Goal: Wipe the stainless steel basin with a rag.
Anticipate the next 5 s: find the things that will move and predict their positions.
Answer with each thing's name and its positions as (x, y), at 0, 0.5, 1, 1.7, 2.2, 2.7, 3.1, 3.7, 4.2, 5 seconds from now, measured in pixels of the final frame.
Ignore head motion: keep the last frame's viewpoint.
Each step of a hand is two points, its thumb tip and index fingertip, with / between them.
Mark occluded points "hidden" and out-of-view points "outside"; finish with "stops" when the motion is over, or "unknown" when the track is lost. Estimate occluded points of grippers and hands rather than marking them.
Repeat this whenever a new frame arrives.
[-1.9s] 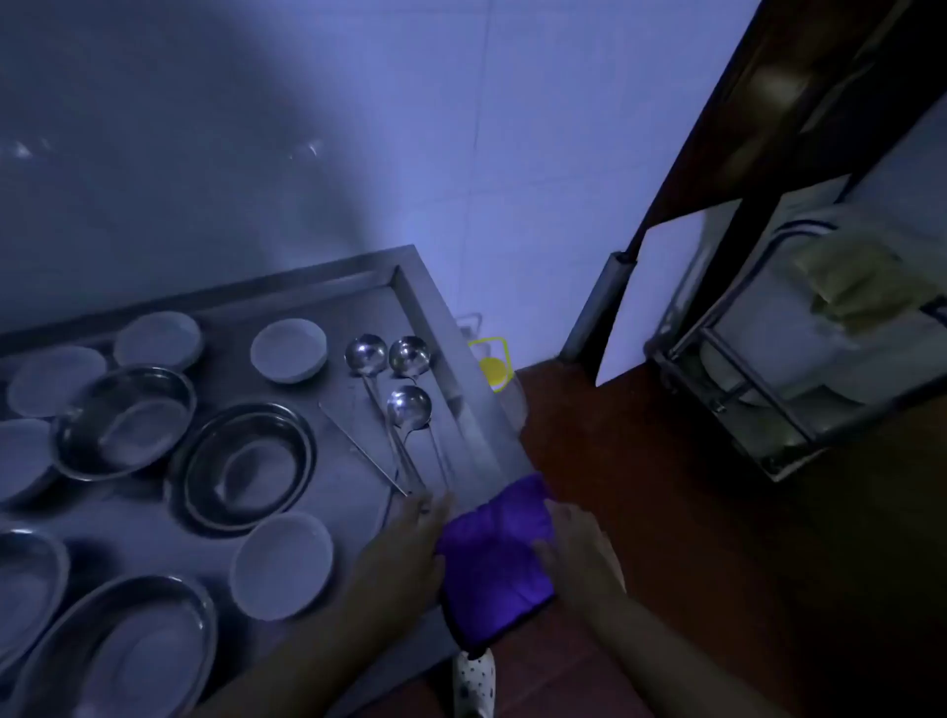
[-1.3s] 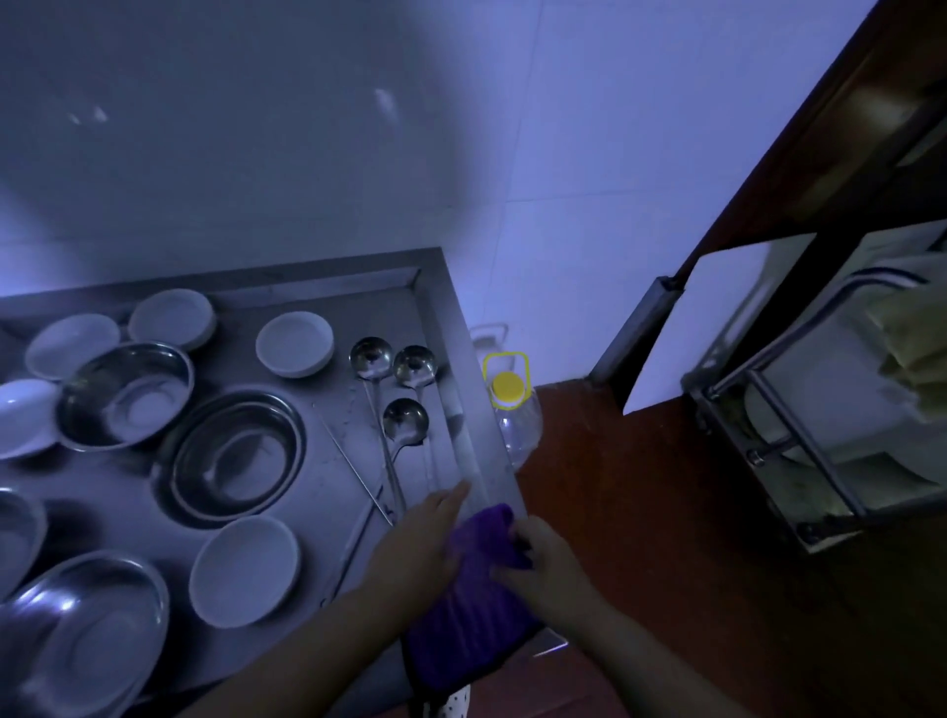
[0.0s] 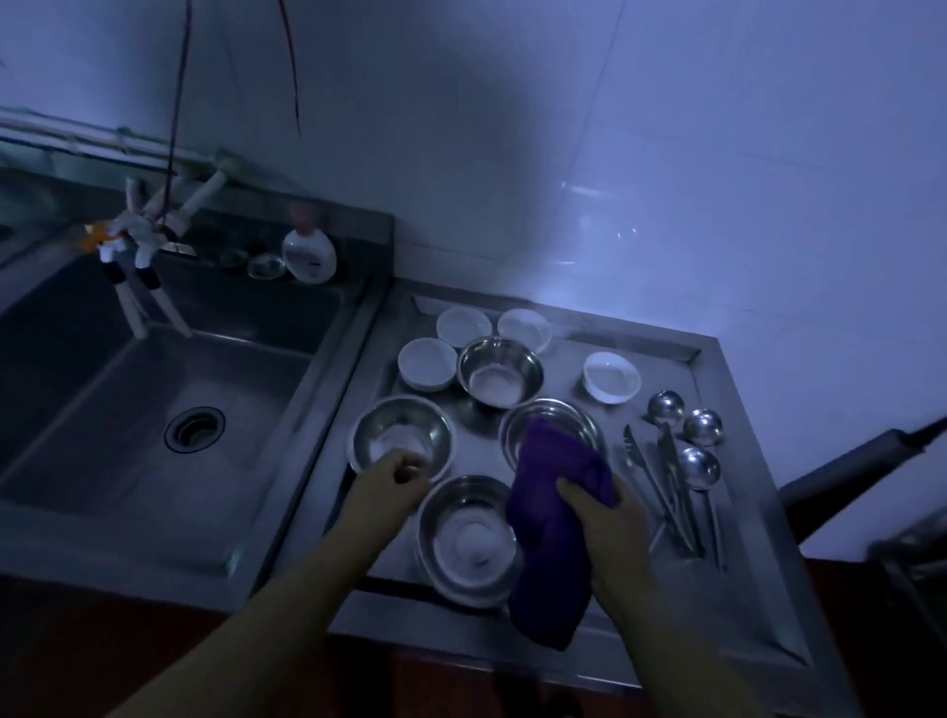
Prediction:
purple rag: (555, 530) (599, 567) (601, 494) (557, 345) (419, 314) (414, 310) (408, 303) (412, 300) (373, 283) (352, 279)
wide stainless steel basin: (472, 540) (474, 543) (501, 484) (538, 356) (474, 271) (461, 262) (442, 257) (405, 262) (423, 234) (362, 242)
left hand: (432, 477)/(430, 466) (433, 548)/(424, 561) (456, 475)/(446, 471) (486, 321)/(505, 304) (380, 239)/(394, 230) (360, 231)/(377, 228) (339, 218)/(360, 203) (299, 219)/(333, 194) (324, 200)/(341, 178) (256, 199)/(265, 199)
right hand: (555, 487)/(566, 470) (605, 521)/(620, 516) (602, 452)/(617, 442) (543, 370)/(572, 336) (365, 364)/(373, 271) (362, 327)/(374, 277) (401, 305)/(377, 280) (412, 300)/(388, 287) (351, 302)/(335, 246) (342, 285)/(324, 272)

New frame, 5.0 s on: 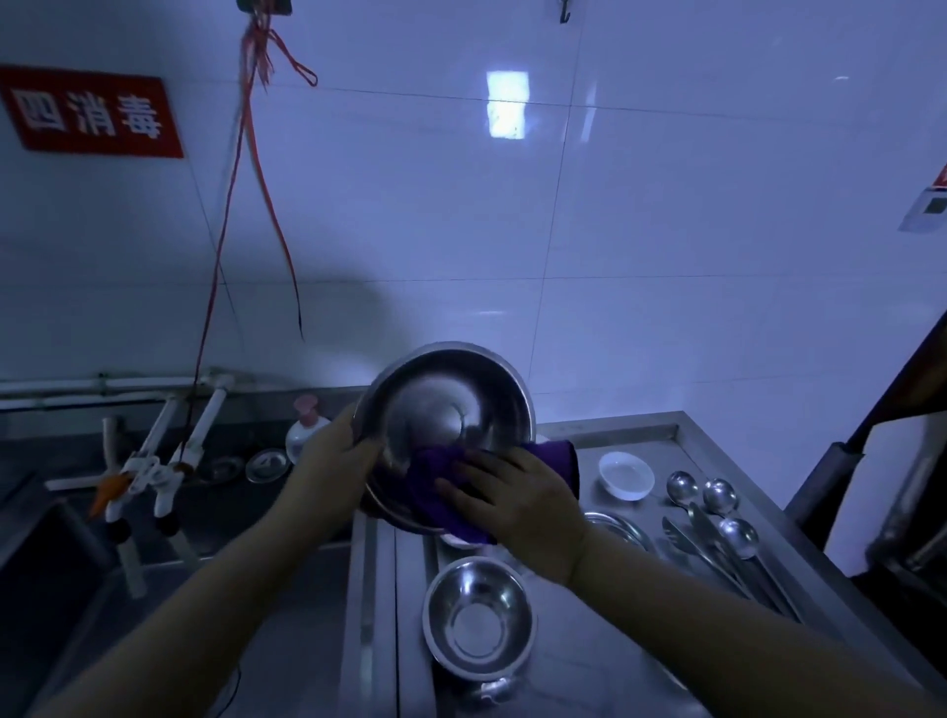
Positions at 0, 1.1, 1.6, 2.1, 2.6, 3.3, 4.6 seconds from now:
purple rag: (473, 477) (473, 409) (470, 452) (446, 480) (481, 491) (534, 422) (497, 402)
wide stainless steel basin: (445, 434) (454, 433) (441, 437) (437, 433) (434, 456) (439, 431) (428, 412)
left hand: (383, 433)/(400, 433) (399, 436)/(412, 385) (385, 419)/(406, 395) (375, 416)/(396, 384) (390, 422)/(393, 387) (393, 437)/(400, 455) (350, 393)/(389, 388)
right hand: (467, 484)/(444, 477) (454, 441)/(443, 397) (484, 505)/(446, 468) (467, 520)/(443, 478) (477, 498)/(474, 499) (524, 408)/(528, 368) (481, 419)/(494, 365)

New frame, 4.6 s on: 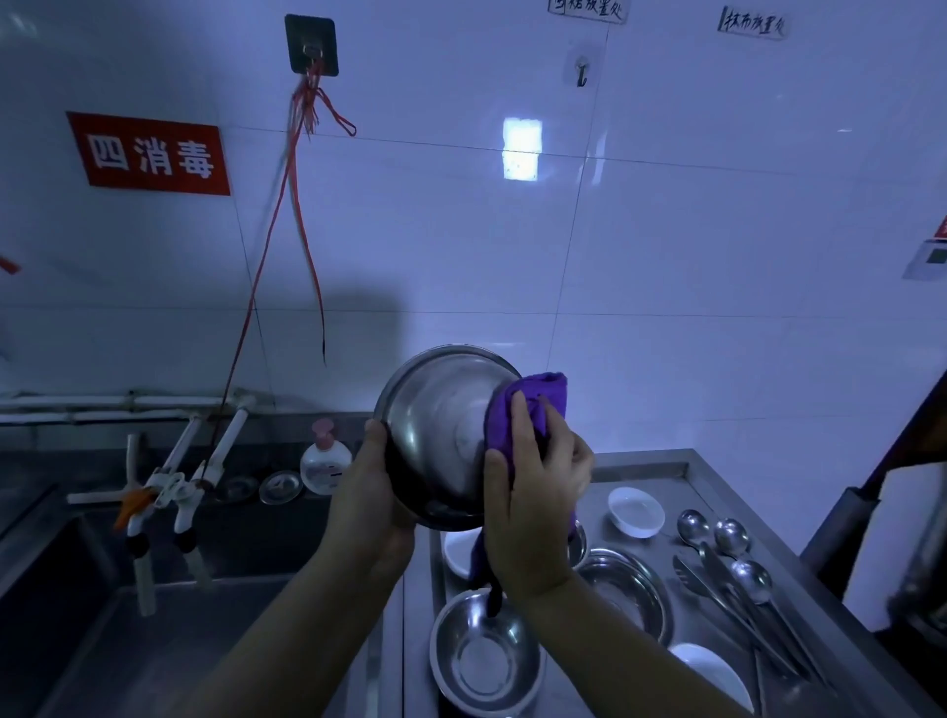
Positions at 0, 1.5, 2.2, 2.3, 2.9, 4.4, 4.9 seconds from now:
purple rag: (518, 429) (412, 503) (457, 460) (445, 456) (543, 552) hidden (640, 599)
wide stainless steel basin: (451, 437) (414, 453) (421, 515) (420, 525) (378, 542) (376, 572) (376, 572)
deep stainless steel basin: (577, 545) (577, 545) (577, 545) (577, 545) (577, 545) (550, 520) (577, 518)
left hand: (380, 416)/(416, 412) (327, 430)/(357, 435) (374, 460)/(389, 478) (390, 461)/(401, 481) (392, 554)/(397, 550) (544, 558)/(548, 556) (547, 545)/(544, 544)
right hand: (502, 444)/(515, 395) (399, 526)/(373, 504) (460, 461)/(444, 435) (448, 469)/(431, 449) (542, 516)/(532, 494) unknown

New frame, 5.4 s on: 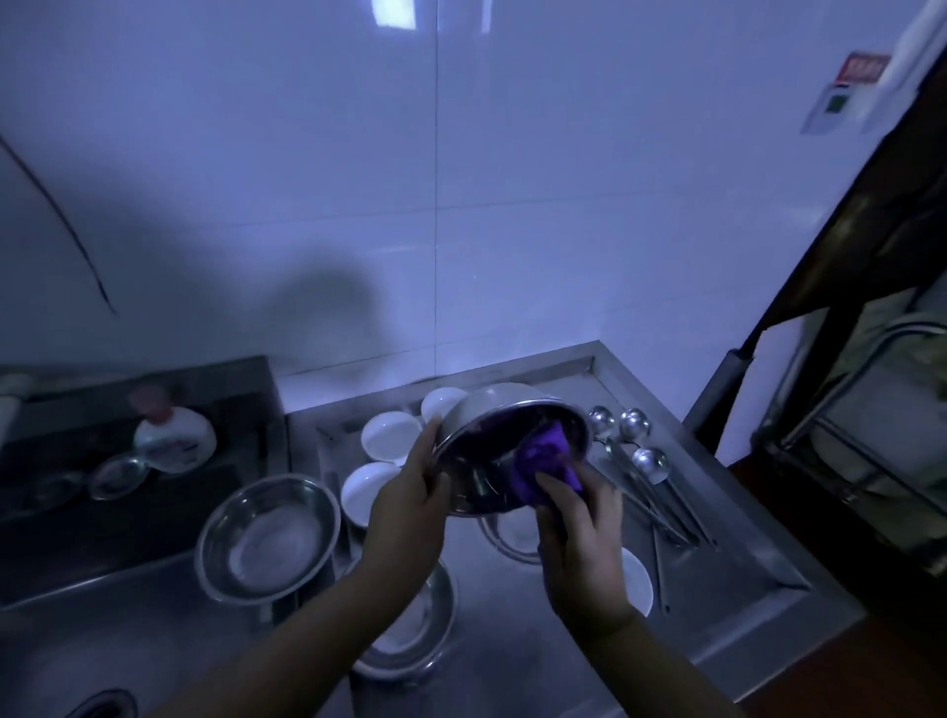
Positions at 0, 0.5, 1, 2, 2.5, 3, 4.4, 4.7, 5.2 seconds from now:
purple rag: (545, 462) (450, 492) (484, 478) (299, 583) (172, 647) (195, 598) (278, 496) (298, 513) (261, 567)
deep stainless steel basin: (507, 452) (474, 446) (415, 455) (161, 623) (102, 596) (83, 583) (117, 618) (151, 652) (102, 623)
left hand: (440, 479)/(440, 419) (390, 464)/(404, 437) (326, 477)/(353, 418) (104, 649)/(153, 549) (61, 677)/(78, 607) (69, 641)/(42, 596) (76, 642)/(101, 566) (84, 677)/(152, 562) (22, 618)/(77, 499)
right hand: (543, 502)/(543, 468) (405, 562)/(401, 483) (449, 513)/(426, 473) (260, 622)/(227, 605) (116, 708)/(96, 668) (164, 647)/(135, 630) (221, 556)/(181, 513) (221, 619)/(158, 614) (265, 661)/(218, 601)

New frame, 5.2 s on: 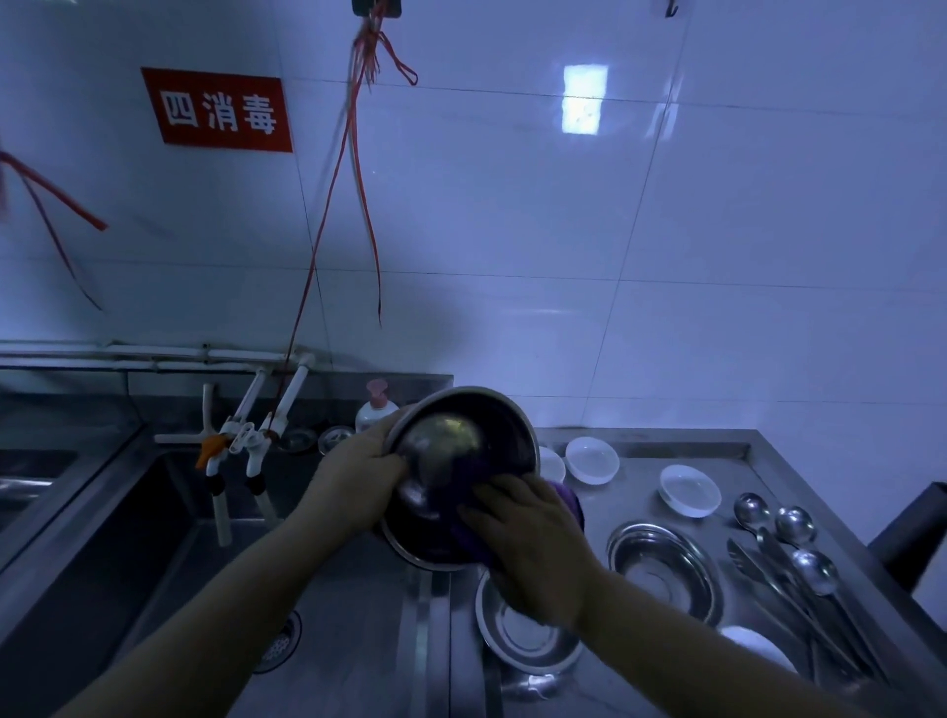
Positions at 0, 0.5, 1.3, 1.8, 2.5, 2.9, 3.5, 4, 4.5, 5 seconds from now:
purple rag: (496, 500) (476, 520) (539, 471) (485, 456) (515, 522) (487, 459) (485, 443) (497, 480) (499, 459) (524, 486)
deep stainless steel basin: (459, 475) (435, 495) (446, 474) (477, 441) (458, 465) (461, 457) (454, 465) (450, 440) (432, 456) (440, 475)
left hand: (400, 469)/(436, 412) (375, 479)/(394, 469) (414, 496)/(424, 497) (395, 425)/(459, 455) (396, 423)/(431, 439) (390, 416)/(434, 430) (407, 440)/(450, 437) (393, 436)/(455, 437) (395, 454)/(441, 447) (371, 439)/(402, 449)
right hand: (492, 565)/(464, 515) (480, 540)/(459, 529) (520, 443)/(528, 407) (427, 499)/(425, 461) (540, 440)/(525, 405) (456, 496)/(445, 459) (421, 472)/(415, 442) (459, 506)/(438, 488) (481, 486)/(477, 455) (516, 427)/(494, 395)

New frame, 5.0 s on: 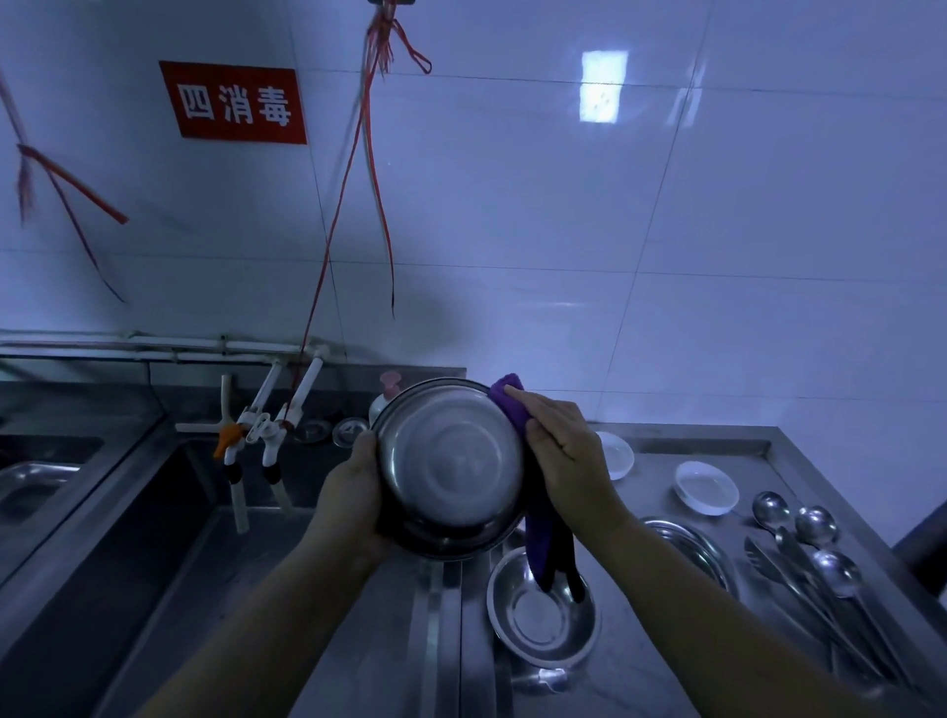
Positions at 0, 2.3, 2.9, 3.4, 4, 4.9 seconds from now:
purple rag: (536, 481) (593, 617) (601, 627) (624, 660) (642, 672) (564, 536)
deep stainless steel basin: (451, 468) (451, 504) stops
shallow stainless steel basin: (543, 610) (543, 610) (543, 610) (543, 608) (582, 565) (553, 475)
left hand: (383, 431)/(413, 441) (461, 534)/(452, 533) (484, 555)/(484, 558) (511, 600)/(494, 593) (536, 554)/(529, 554) (495, 478)/(506, 475)
right hand: (528, 421)/(506, 388) (594, 549)/(578, 530) (606, 554)/(590, 535) (628, 586)/(612, 565) (653, 597)/(641, 573) (497, 548)/(497, 494)

